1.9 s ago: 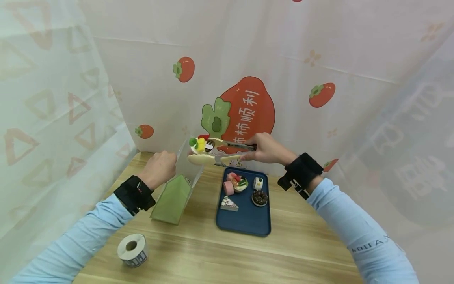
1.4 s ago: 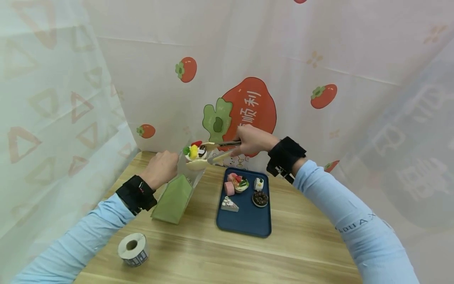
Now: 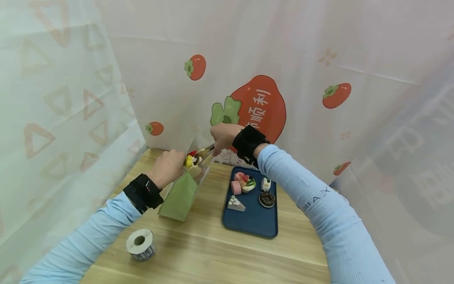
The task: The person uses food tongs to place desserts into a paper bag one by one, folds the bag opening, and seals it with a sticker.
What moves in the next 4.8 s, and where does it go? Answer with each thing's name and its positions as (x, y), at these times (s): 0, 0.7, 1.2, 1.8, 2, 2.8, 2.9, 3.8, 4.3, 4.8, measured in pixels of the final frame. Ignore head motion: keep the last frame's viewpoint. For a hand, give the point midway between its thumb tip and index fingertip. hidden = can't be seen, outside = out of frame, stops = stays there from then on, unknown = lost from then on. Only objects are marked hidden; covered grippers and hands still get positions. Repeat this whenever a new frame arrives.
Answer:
metal food tongs with cream tips: (206, 154) (207, 155) (200, 165) (198, 165) (200, 162) (230, 151) (236, 153) (258, 210) stops
cream cake with yellow, red and green fruit: (193, 160) (192, 162) (191, 169) hidden hidden hidden hidden hidden hidden hidden
right hand: (212, 151) (211, 152) (203, 162) (204, 163) (207, 161) (246, 157) (251, 159) (267, 213) (265, 217) (263, 216)

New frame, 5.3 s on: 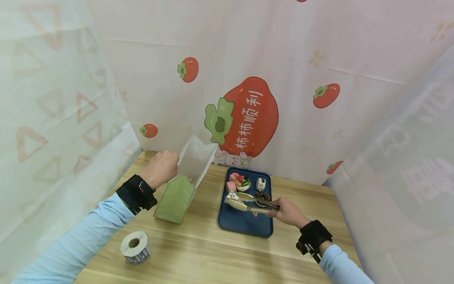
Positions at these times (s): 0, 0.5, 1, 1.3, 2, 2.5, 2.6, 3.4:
metal food tongs with cream tips: (255, 205) (261, 197) (253, 170) (236, 160) (212, 158) (198, 158) (198, 157) (194, 163)
triangular cake slice: (233, 199) (237, 185) (225, 159) (205, 154) (188, 163) (184, 165) (184, 165) hidden
right hand: (263, 214) (276, 203) (268, 180) (248, 166) (223, 159) (206, 154) (205, 153) (202, 159)

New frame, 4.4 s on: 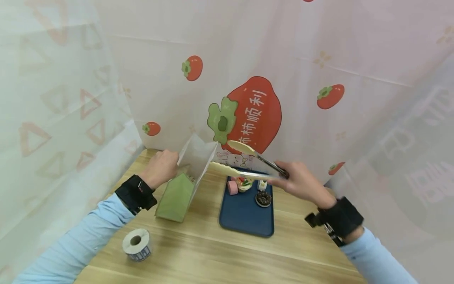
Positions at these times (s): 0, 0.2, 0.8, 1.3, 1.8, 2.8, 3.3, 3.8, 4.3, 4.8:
metal food tongs with cream tips: (250, 164) (270, 181) (282, 204) (280, 205) (282, 205) (264, 174) (236, 160) (221, 158) (211, 158) (206, 159)
chocolate donut: (263, 199) (263, 199) (263, 199) (265, 199) (266, 197) (238, 162) (210, 155) (198, 160) (193, 162) (193, 164)
right hand: (268, 181) (289, 199) (292, 217) (291, 219) (293, 219) (277, 185) (249, 168) (238, 165) (222, 160) (214, 156)

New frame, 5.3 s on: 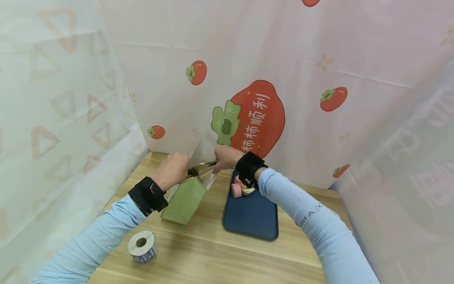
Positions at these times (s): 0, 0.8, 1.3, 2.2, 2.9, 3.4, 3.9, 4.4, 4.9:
metal food tongs with cream tips: (205, 168) (213, 162) (242, 161) (287, 191) (283, 190) (283, 192) (290, 192) (290, 184) (268, 173)
small white cake with green topping: (267, 187) (267, 187) (267, 187) (267, 187) (267, 187) (268, 186) (273, 184) (267, 173) (243, 161)
right hand: (213, 167) (223, 166) (253, 169) (297, 201) (291, 198) (292, 201) (302, 204) (304, 193) (281, 182)

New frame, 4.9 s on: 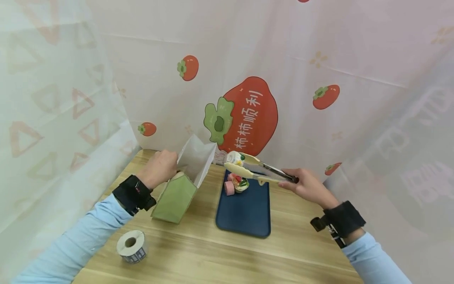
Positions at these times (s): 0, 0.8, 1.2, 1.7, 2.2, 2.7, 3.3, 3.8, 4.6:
metal food tongs with cream tips: (261, 171) (218, 155) (208, 154) (204, 161) (203, 162) (202, 163) (228, 161) (261, 193) (257, 191)
small white cake with green topping: (235, 159) (197, 154) (190, 156) (188, 163) (189, 164) (190, 175) stops
right hand: (274, 180) (231, 160) (219, 156) (211, 160) (211, 162) (212, 165) (241, 173) (271, 205) (264, 200)

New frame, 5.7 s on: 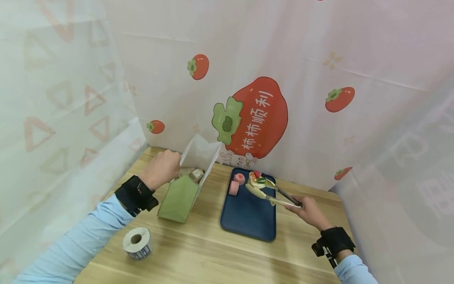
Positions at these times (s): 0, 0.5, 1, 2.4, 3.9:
metal food tongs with cream tips: (277, 196) (279, 185) (260, 166) (216, 158) (206, 162)
round fruit tart with red and green topping: (257, 181) (257, 168) (236, 150) (197, 160) (193, 164)
right hand: (284, 204) (289, 196) (271, 177) (226, 163) (214, 160)

